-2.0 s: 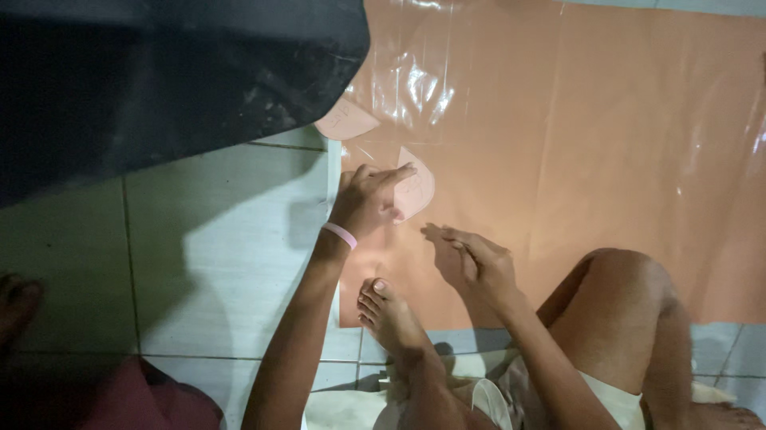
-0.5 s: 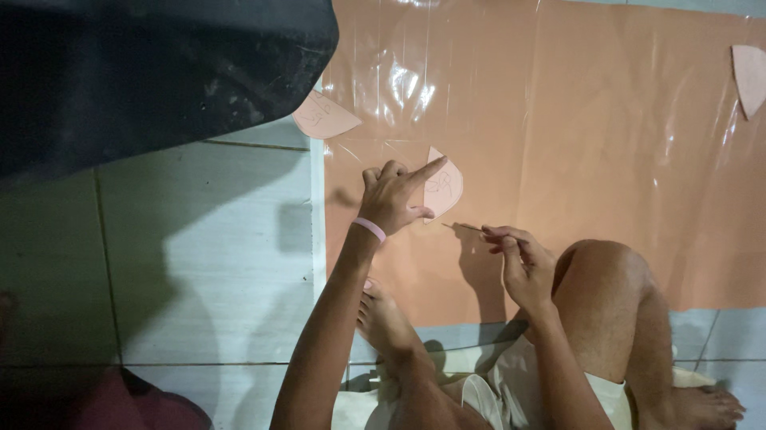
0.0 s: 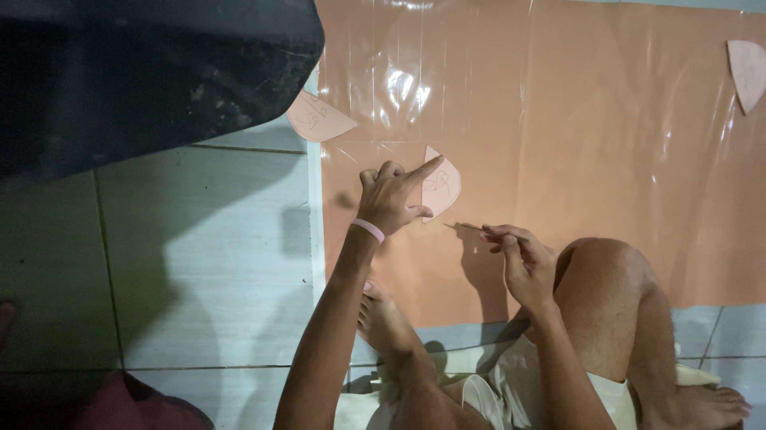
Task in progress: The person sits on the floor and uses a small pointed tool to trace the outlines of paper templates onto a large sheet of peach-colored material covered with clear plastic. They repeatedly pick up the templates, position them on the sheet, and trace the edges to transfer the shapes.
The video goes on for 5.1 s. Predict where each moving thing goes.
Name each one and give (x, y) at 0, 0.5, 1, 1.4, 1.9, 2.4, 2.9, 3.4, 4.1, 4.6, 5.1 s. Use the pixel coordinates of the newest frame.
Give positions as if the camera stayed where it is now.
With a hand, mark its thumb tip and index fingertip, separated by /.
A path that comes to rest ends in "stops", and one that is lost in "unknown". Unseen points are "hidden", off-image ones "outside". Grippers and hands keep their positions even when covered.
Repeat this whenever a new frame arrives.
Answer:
pale pink half-round paper template: (439, 184) (438, 186) (436, 181) (439, 181) (444, 185) (444, 182) (437, 188) (446, 192) (476, 202) stops
small thin pointed tracing tool: (473, 227) (474, 226) (449, 222) (429, 219) (450, 154) (469, 191) (487, 226) (460, 231) (501, 229) stops
left hand: (430, 219)/(438, 159) (427, 224)/(436, 163) (458, 219)/(455, 191) (461, 243)/(464, 223) (447, 221)/(459, 190) (436, 205)/(445, 191) (427, 221)/(435, 165) (438, 226)/(449, 172) (468, 235)/(474, 171) (466, 234)/(473, 173) (464, 236)/(473, 180)
right hand: (507, 234)/(496, 228) (503, 235)/(492, 226) (473, 196)/(461, 189) (440, 220)/(432, 221) (464, 166)/(458, 152) (471, 205)/(467, 184) (508, 246)/(501, 233) (482, 246)/(473, 233) (532, 240)/(521, 234) stops

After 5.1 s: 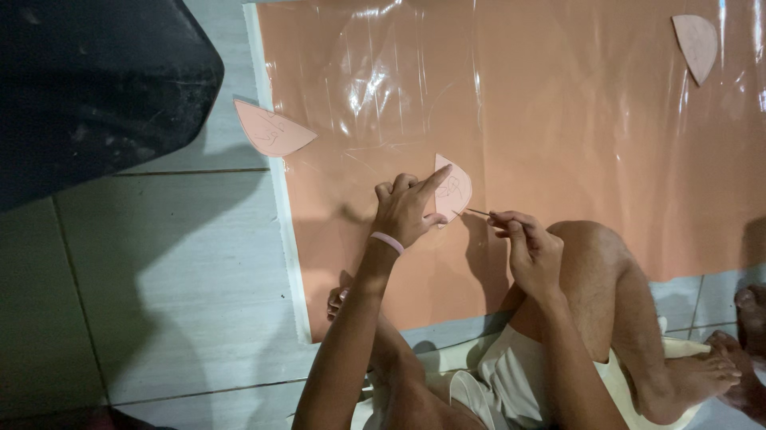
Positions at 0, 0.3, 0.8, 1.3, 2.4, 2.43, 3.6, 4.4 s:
pale pink half-round paper template: (451, 190) (450, 193) (441, 182) (437, 192) (492, 189) (495, 191) (508, 180) (502, 179)
small thin pointed tracing tool: (481, 213) (483, 212) (432, 219) hidden (715, 245) (744, 256) hidden hidden
left hand: (445, 225)/(446, 168) (444, 224)/(445, 170) (473, 238)/(475, 216) (445, 230)/(454, 208) (484, 219)/(493, 181) (487, 220)/(495, 182) (431, 211)/(430, 175) (445, 221)/(447, 203)
right hand: (512, 218)/(501, 212) (513, 217)/(502, 211) (452, 214)/(442, 216) (459, 176)/(449, 169) (755, 269)/(740, 257) outside/(760, 263) (509, 206)/(525, 174) (504, 202)/(519, 169)

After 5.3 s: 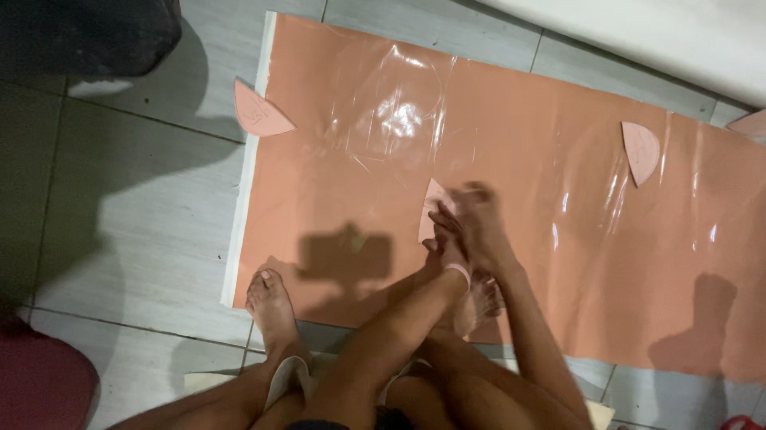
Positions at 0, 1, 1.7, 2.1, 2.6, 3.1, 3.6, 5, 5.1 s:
pale pink half-round paper template: (433, 209) (424, 192) (465, 218) (467, 212) (467, 211) (467, 212) (452, 205) (467, 203) (485, 221)
small thin pointed tracing tool: hidden (432, 178) (487, 248) (491, 253) (499, 253) (500, 254) hidden hidden (506, 253)
left hand: (459, 243)/(457, 223) (425, 228)/(432, 209) (452, 251)/(470, 212) (453, 242)/(470, 197) (454, 241)/(470, 198) (454, 242)/(468, 201) (489, 279)/(485, 253) (455, 231)/(466, 203) (471, 248)/(487, 214)
right hand: (465, 206)/(463, 196) (455, 189)/(445, 177) (507, 264)/(498, 254) (514, 265)/(505, 258) (524, 267)/(515, 259) (524, 266)/(516, 259) (471, 215)/(463, 214) (483, 262)/(485, 246) (521, 269)/(516, 260)

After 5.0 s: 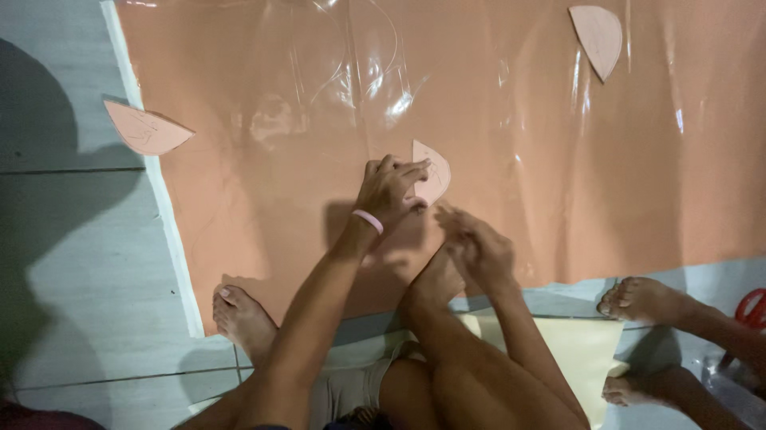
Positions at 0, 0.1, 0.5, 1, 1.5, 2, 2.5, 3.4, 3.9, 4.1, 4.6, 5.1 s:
pale pink half-round paper template: (431, 174) (457, 187) (479, 183) (472, 181) (476, 181) (472, 177) (468, 178) (486, 191) (475, 203) (482, 204) (476, 202) (478, 195)
small thin pointed tracing tool: hidden (485, 219) (492, 229) (497, 229) (502, 227) (486, 188) (469, 145) (518, 277) hidden hidden hidden hidden
left hand: (425, 206)/(428, 174) (449, 220)/(458, 179) (470, 212)/(479, 162) (465, 211)/(474, 163) (465, 211)/(474, 181) (490, 247)/(498, 228) (474, 213)/(486, 188) (472, 221)/(486, 193) (444, 212)/(437, 187) (454, 238)/(446, 201) (457, 233)/(460, 194) (463, 230)/(462, 187)
right hand: (460, 235)/(458, 218) (504, 233)/(497, 224) (515, 241)/(507, 233) (520, 239)/(511, 232) (526, 238)/(518, 230) (476, 210)/(472, 208) (488, 148)/(480, 141) (539, 295)/(533, 282) (499, 271)/(517, 251) (477, 229)/(502, 196) (472, 229)/(492, 197) (476, 225)/(495, 191)

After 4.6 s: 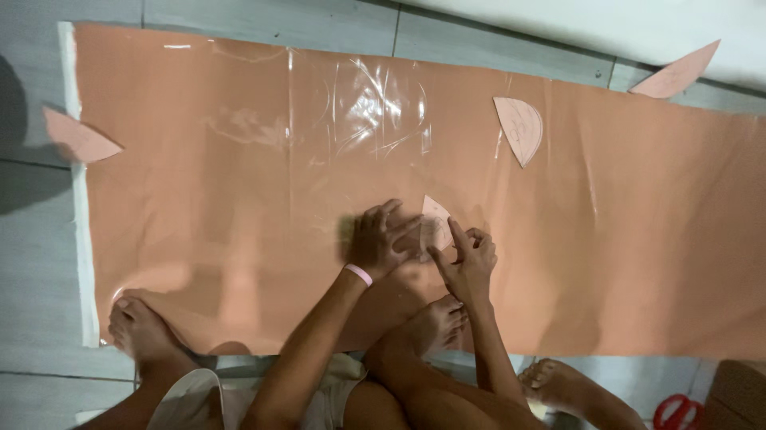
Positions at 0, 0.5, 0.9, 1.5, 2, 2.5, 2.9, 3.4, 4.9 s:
pale pink half-round paper template: (436, 226) (439, 219) (427, 200) (427, 210) (422, 214) (459, 217) (456, 222) (455, 222) (463, 207)
left hand: (417, 255)/(420, 218) (423, 252)/(424, 210) (429, 244)/(440, 221) (422, 241)/(438, 218) (410, 237)/(419, 226) (445, 249)/(461, 216) (430, 243)/(431, 213) (425, 242)/(438, 223) (450, 250)/(465, 225)
right hand: (430, 251)/(449, 222) (435, 248)/(454, 216) (425, 241)/(413, 230) (431, 194)/(422, 185) (417, 278)/(407, 260) (470, 243)/(488, 219) (452, 252)/(475, 222) (451, 253)/(474, 223) (462, 252)/(453, 244)

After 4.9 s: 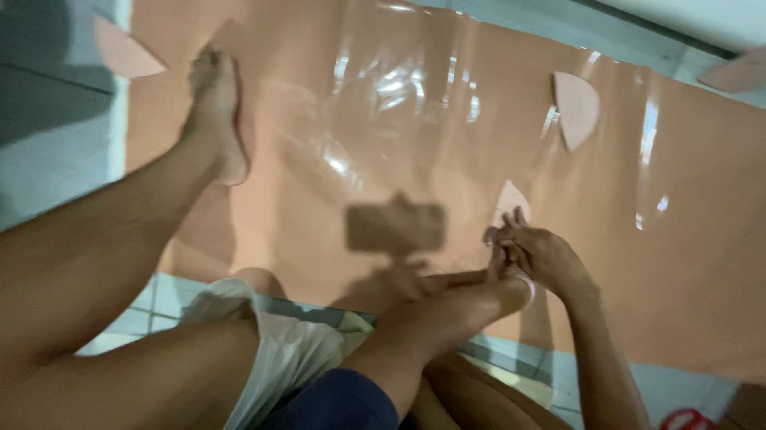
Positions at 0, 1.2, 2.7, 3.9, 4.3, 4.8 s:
pale pink half-round paper template: (511, 208) (498, 211) (504, 209) (170, 260) (137, 195) (96, 204)
left hand: (488, 248)/(510, 226) (477, 224)/(484, 222) (409, 223)/(422, 201) (107, 278)/(172, 270) (113, 264)/(133, 243) (15, 207)/outside
right hand: (510, 247)/(501, 238) (518, 265)/(514, 252) (480, 232)/(531, 215) (408, 287)/(439, 270) (304, 253)/(327, 206) (98, 228)/(119, 186)

